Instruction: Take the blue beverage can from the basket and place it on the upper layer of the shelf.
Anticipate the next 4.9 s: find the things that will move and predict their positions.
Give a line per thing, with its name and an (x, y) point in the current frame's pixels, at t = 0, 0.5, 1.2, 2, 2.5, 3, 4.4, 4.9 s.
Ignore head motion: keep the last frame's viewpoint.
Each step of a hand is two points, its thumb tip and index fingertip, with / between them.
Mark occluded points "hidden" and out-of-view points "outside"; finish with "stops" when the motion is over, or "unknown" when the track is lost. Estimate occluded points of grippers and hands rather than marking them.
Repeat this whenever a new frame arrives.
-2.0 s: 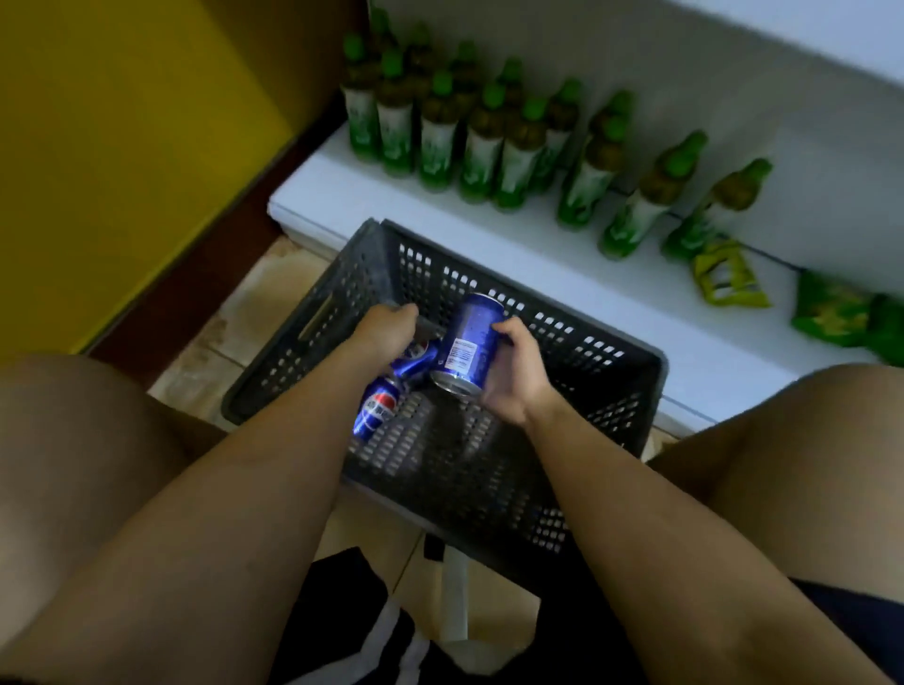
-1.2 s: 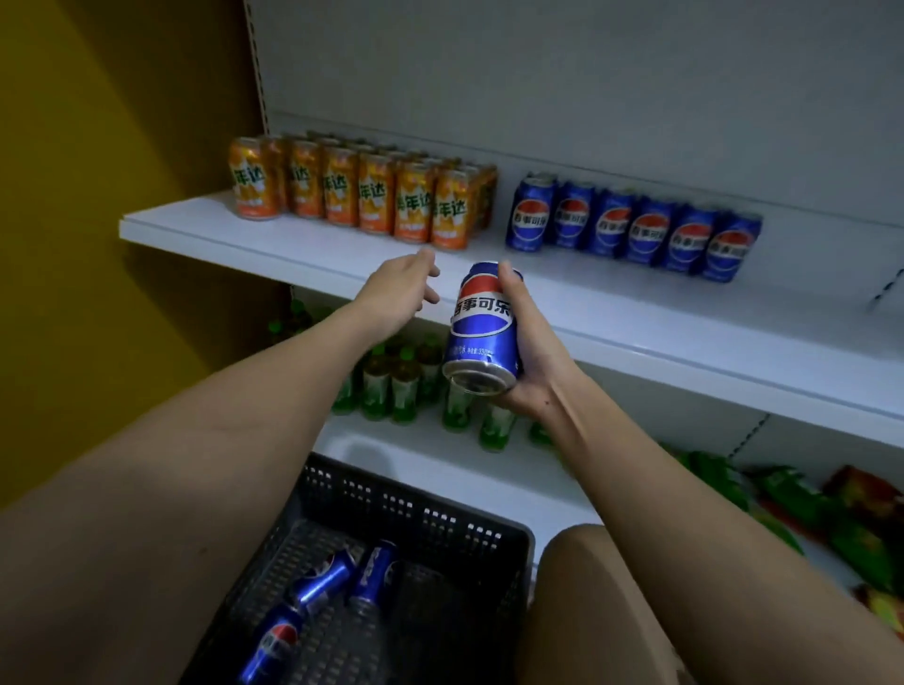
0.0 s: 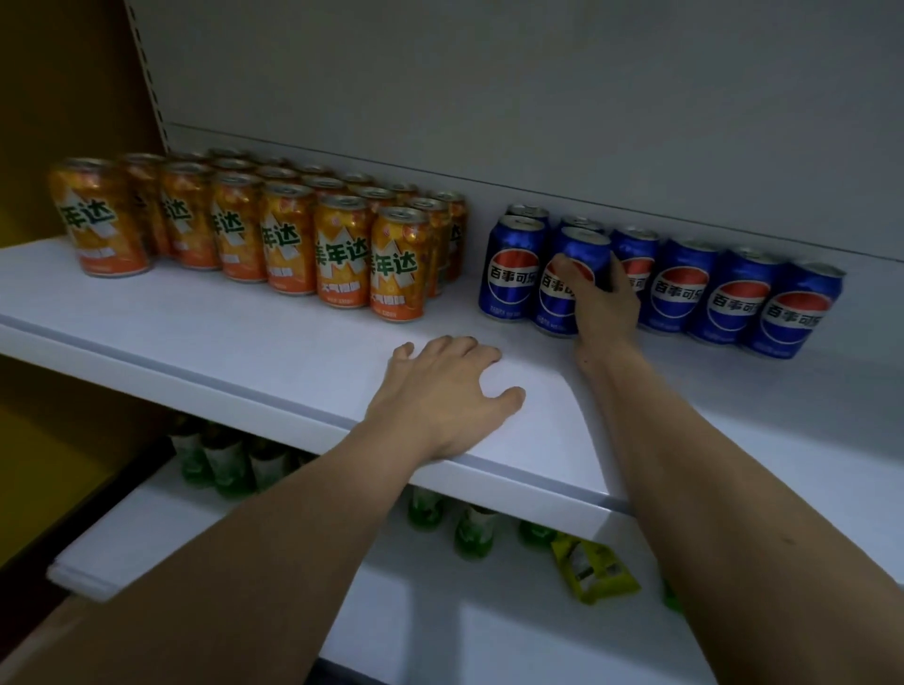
blue Pepsi can: outside outside outside outside outside outside (564, 462) (653, 381)
left hand: (520, 381)/(502, 343) (514, 378)/(501, 343) (484, 390)/(488, 382) outside/(218, 675) outside outside (468, 428)/(468, 399) (542, 404)/(532, 365)
right hand: (555, 257)/(595, 249) (548, 274)/(598, 259) (556, 380)/(550, 373) outside outside outside (521, 496)/(593, 445) (617, 384)/(689, 321)

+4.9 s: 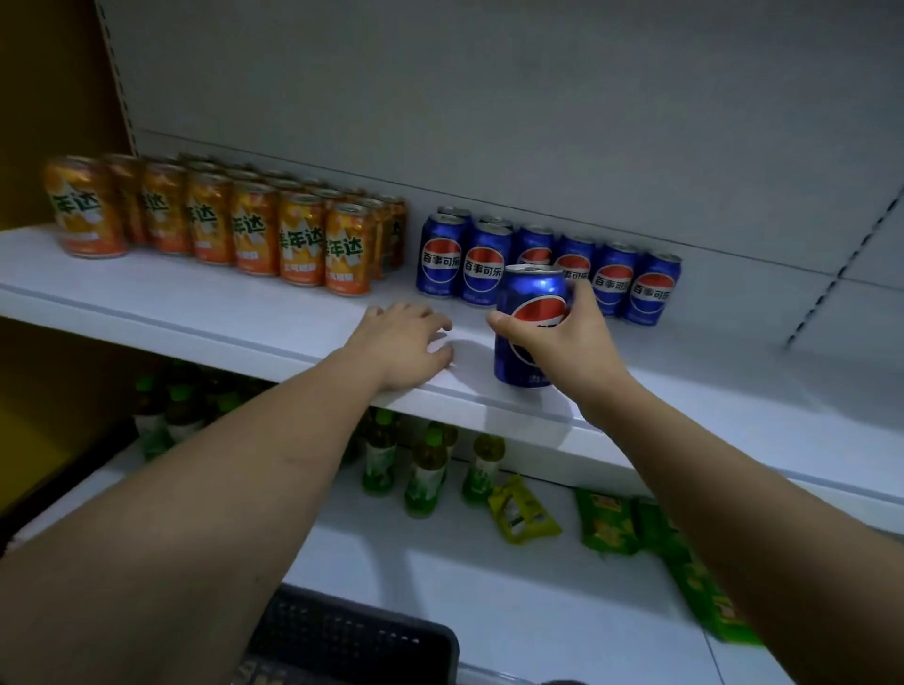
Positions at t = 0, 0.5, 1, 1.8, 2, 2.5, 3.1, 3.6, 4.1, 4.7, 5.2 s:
blue Pepsi can: (531, 325) (531, 279) stops
blue Pepsi can: outside outside outside outside outside outside outside outside outside (284, 545) (541, 382)
left hand: (456, 346)/(452, 322) (451, 342)/(451, 318) (450, 341)/(449, 319) (433, 326)/(436, 319) (403, 338)/(418, 329) (230, 348)/(254, 349) (128, 582)/(145, 607) outside outside (221, 471)/(238, 472) (451, 364)/(453, 356)
right hand: (492, 314)/(546, 279) (498, 260)/(557, 254) (511, 293)/(552, 270) (515, 314)/(530, 311) (512, 332)/(511, 332) (306, 368)/(324, 361) (178, 641)/(203, 634) outside outside (258, 499)/(274, 513) (523, 329)/(526, 339)

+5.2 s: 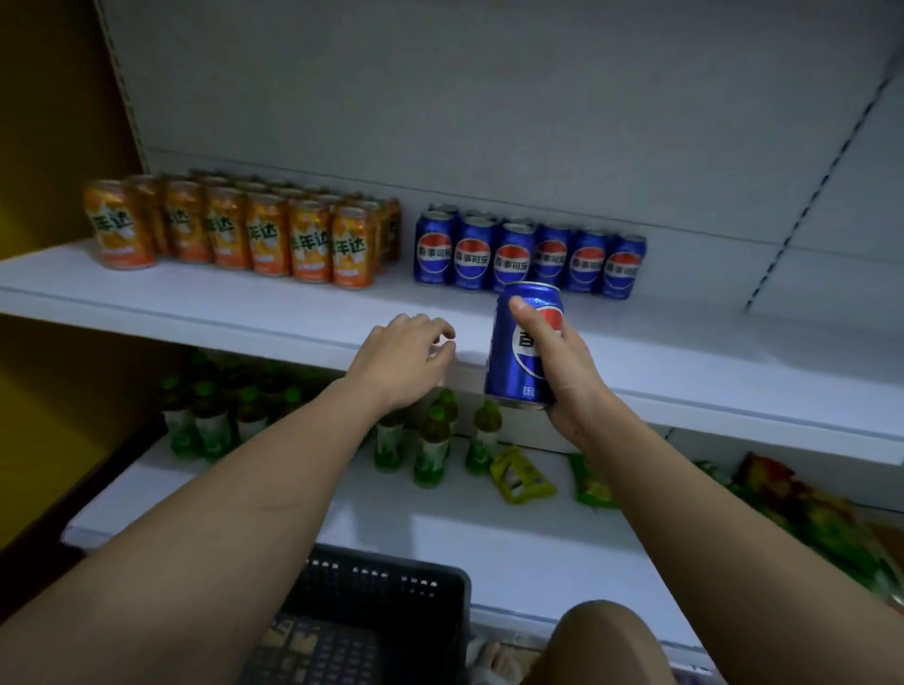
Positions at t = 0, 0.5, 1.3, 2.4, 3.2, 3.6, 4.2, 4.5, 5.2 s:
blue Pepsi can: (524, 343) (568, 284) (552, 266) stops
blue Pepsi can: outside outside outside outside outside outside outside (256, 631) (522, 339)
left hand: (452, 337)/(452, 332) (490, 320)/(489, 310) (488, 318)/(489, 305) (385, 324)/(400, 318) (146, 674)/outside outside outside (220, 589)/(235, 592) (452, 342)/(459, 317)
right hand: (507, 302)/(511, 312) (557, 257)/(579, 258) (531, 265)/(577, 254) (475, 329)/(470, 320) outside outside outside (235, 618)/(294, 617) (499, 336)/(535, 341)

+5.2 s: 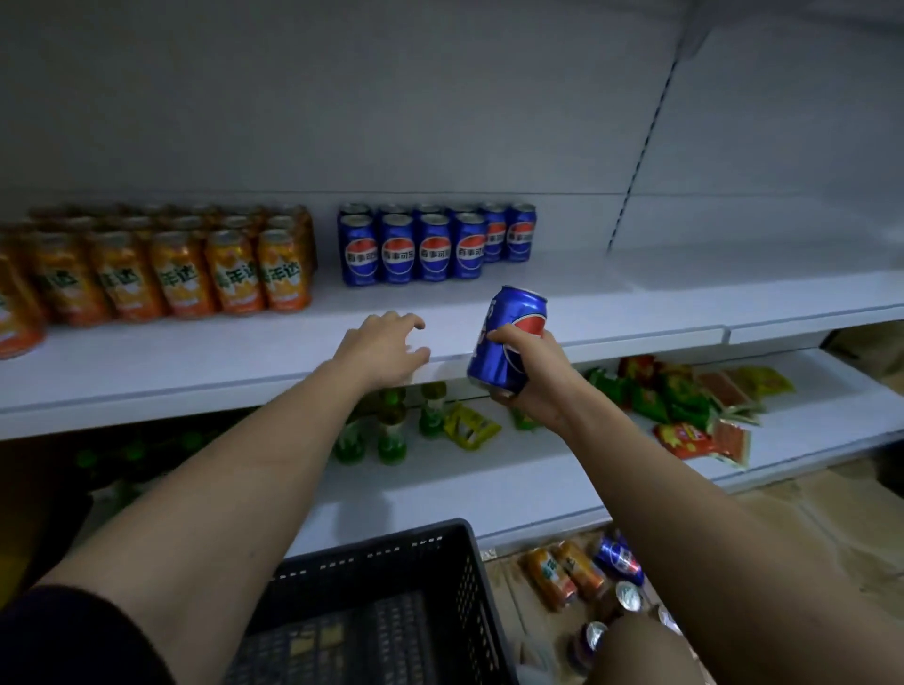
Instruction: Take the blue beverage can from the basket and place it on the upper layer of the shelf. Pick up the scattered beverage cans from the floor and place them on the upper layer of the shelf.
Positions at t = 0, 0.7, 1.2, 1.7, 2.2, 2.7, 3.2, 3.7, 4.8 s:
blue Pepsi can: (506, 339) (520, 256) (504, 246) stops
blue Pepsi can: (589, 645) (589, 645) (589, 645) (589, 645) (589, 645) (589, 645) (589, 645) (595, 642) (588, 386)
left hand: (430, 347)/(423, 321) (483, 326)/(480, 305) (482, 327)/(480, 306) (479, 326)/(476, 307) (487, 345)/(496, 334) (555, 440)/(552, 436) (587, 548)/(591, 560) (585, 615)/(583, 623) (532, 339)/(542, 349)
right hand: (484, 339)/(501, 331) (502, 258)/(532, 246) (489, 267)/(513, 243) (507, 275)/(519, 262) (523, 359)/(521, 355) (586, 457)/(591, 444) (627, 578)/(635, 578) (595, 660)/(590, 618) (611, 352)/(592, 358)

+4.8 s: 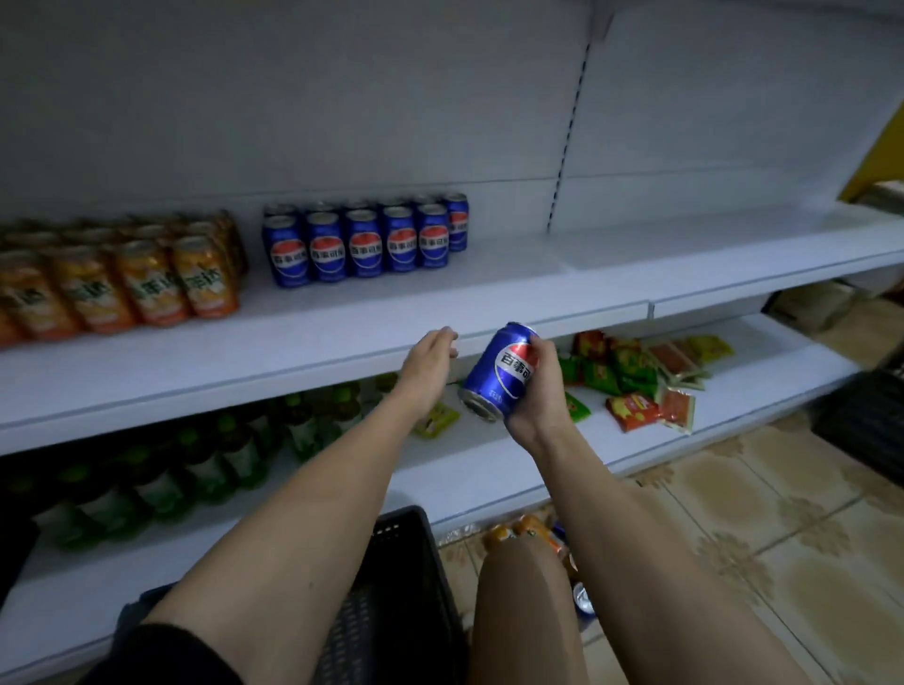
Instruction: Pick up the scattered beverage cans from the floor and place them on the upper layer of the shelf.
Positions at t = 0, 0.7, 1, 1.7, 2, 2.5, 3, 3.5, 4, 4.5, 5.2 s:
blue Pepsi can: (501, 371) (486, 284) (484, 248) (464, 232) stops
blue Pepsi can: (582, 602) (582, 602) (582, 602) (582, 602) (582, 602) (582, 602) (582, 602) (582, 591) (573, 579) (537, 464) (373, 347)
left hand: (448, 330)/(462, 338) (443, 308)/(439, 302) (450, 297)/(449, 284) (448, 299)/(446, 284) (440, 300)/(435, 297) (539, 351)/(546, 350) (580, 480)/(582, 484) (556, 576)/(558, 581) (540, 551)/(541, 559) (504, 431)/(509, 438) (305, 325)/(312, 331)
right hand: (519, 337)/(503, 344) (460, 255)/(493, 257) (465, 236)/(489, 221) (469, 221)/(487, 225) (489, 262)/(496, 252) (546, 349)/(554, 344) (604, 503)/(608, 506) (568, 602)/(589, 579) (566, 584)/(584, 566) (550, 450)/(550, 445) (360, 310)/(384, 311)

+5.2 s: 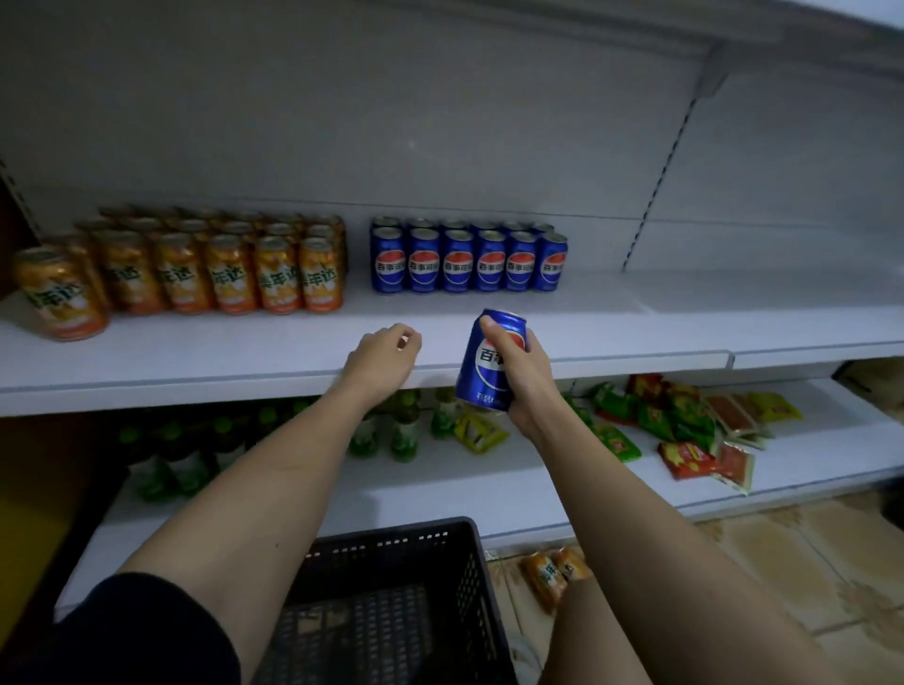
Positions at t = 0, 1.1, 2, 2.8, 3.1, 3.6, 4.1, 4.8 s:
blue Pepsi can: (492, 360) (392, 281) (382, 280) stops
blue Pepsi can: (615, 567) (615, 567) (615, 567) (615, 567) (615, 567) (612, 567) (633, 514) (563, 390)
left hand: (414, 331)/(415, 337) (371, 340)/(370, 318) (459, 337)/(464, 331) (618, 500)/(617, 509) (615, 530)/(613, 542) (604, 541)/(601, 544) (582, 487)/(582, 477) (472, 350)/(469, 330)
right hand: (478, 325)/(492, 328) (369, 266)/(401, 245) (549, 301)/(548, 311) (641, 524)/(647, 529) (619, 572)/(635, 557) (611, 585)/(625, 564) (629, 507)/(653, 505) (585, 345)/(556, 364)

